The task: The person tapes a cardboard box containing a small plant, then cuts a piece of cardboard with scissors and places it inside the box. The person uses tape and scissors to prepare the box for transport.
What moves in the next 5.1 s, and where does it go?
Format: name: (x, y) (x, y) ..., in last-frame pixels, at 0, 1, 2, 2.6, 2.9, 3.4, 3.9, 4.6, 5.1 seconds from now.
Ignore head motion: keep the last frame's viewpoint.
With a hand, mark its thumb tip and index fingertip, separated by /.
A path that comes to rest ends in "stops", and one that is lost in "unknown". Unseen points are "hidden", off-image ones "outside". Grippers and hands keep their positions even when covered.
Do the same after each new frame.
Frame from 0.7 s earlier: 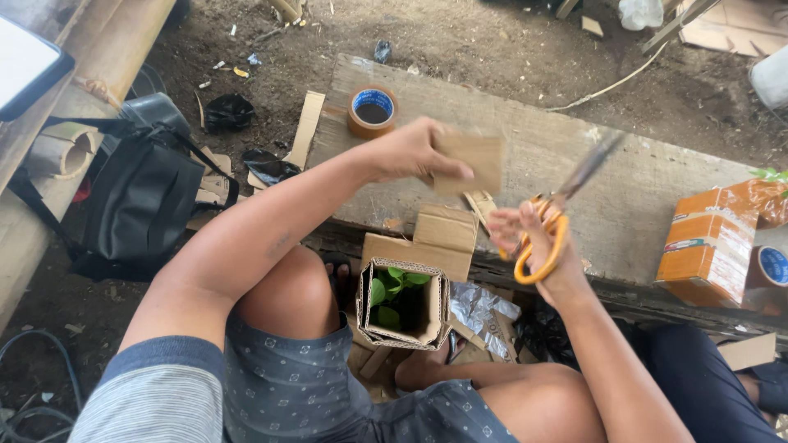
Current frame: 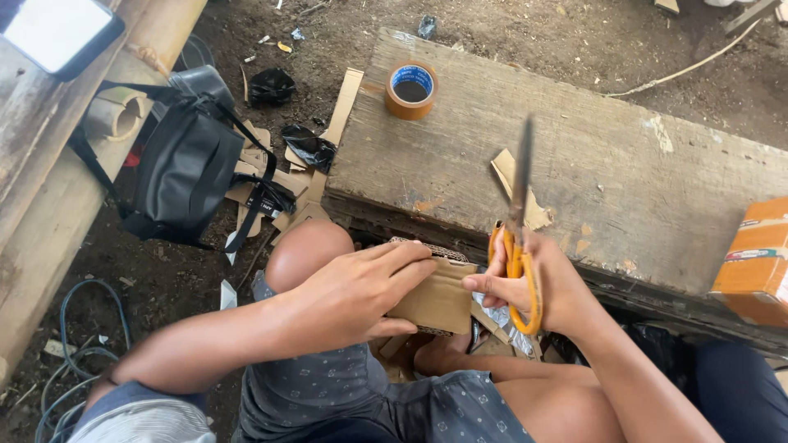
orange-handled scissors: (518, 234) (502, 232) (494, 237) (494, 225) (490, 225) (489, 225) (521, 218) (512, 214) (504, 215)
left hand: (412, 336)/(439, 257) (395, 333)/(432, 238) (402, 328)/(430, 238) (427, 353)/(417, 265) (437, 341)/(420, 264) (401, 331)/(415, 238) (411, 317)/(422, 255) (415, 333)/(437, 238) (405, 339)/(428, 259)
right hand: (467, 283)/(497, 266) (477, 267)/(494, 261) (464, 274)/(480, 256) (456, 274)/(476, 241) (455, 273)/(474, 244) (453, 272)/(472, 244) (481, 287)/(504, 237) (463, 254)/(498, 233) (464, 251)/(492, 238)

